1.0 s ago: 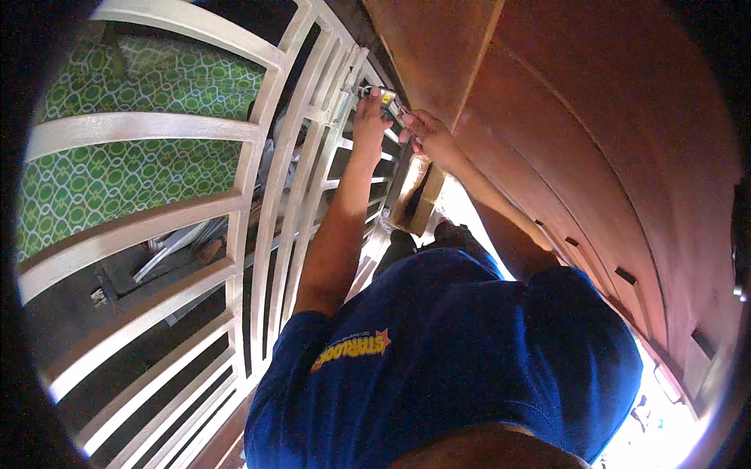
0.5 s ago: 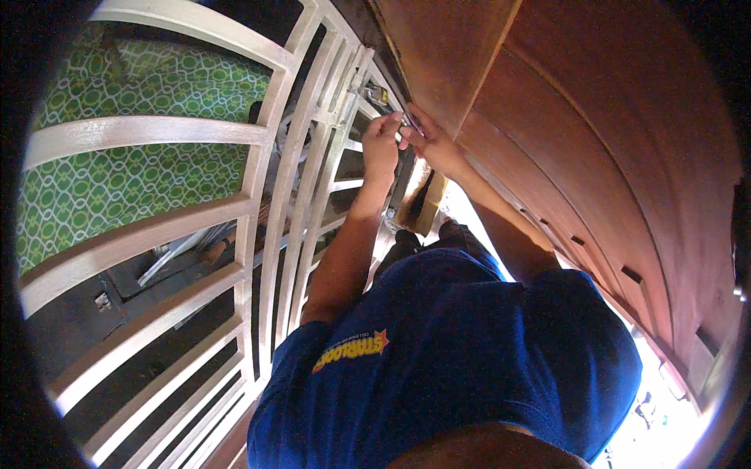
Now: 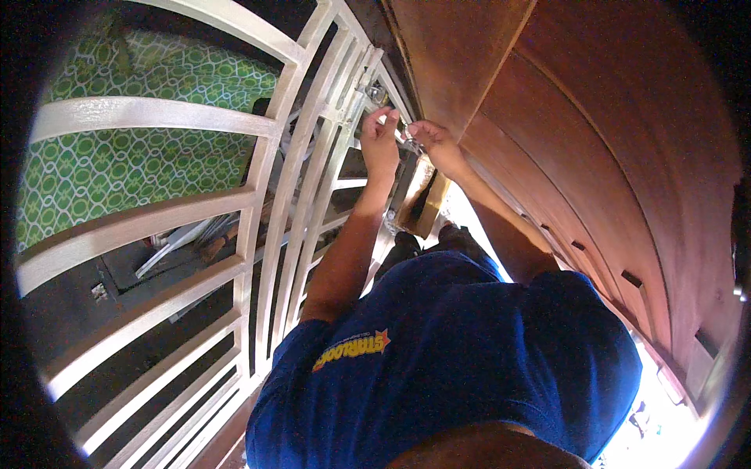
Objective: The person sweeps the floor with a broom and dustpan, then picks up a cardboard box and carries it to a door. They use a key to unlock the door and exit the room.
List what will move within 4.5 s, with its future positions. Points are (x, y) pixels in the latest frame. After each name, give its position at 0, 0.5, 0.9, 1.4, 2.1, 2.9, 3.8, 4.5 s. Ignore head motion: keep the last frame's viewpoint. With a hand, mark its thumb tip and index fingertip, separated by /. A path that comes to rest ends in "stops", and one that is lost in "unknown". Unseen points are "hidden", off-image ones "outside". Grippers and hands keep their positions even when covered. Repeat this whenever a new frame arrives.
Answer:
metal padlock: (377, 94) (398, 91) (395, 102) (400, 104) (396, 115) (384, 98) hidden (457, 166)
bunch of keys: (412, 143) (430, 123) (428, 129) (423, 121) (415, 153) (402, 130) (414, 123) (463, 196)
white metal barred gate: (251, 198) (251, 198) (251, 198) (251, 198) (251, 198) (251, 198) (251, 198) (238, 188)
left hand: (394, 114)/(385, 114) (392, 78)/(395, 88) (390, 88)/(398, 92) (394, 87)/(406, 98) (394, 101)/(402, 118) (386, 107)/(378, 96) (405, 91)/(405, 96) (320, 66)/(329, 58)
right hand: (412, 130)/(407, 135) (418, 122)/(424, 123) (418, 126)/(421, 125) (417, 119)/(421, 117) (405, 124)/(402, 138) (399, 108)/(386, 107) (415, 109)/(412, 110) (460, 184)/(456, 191)

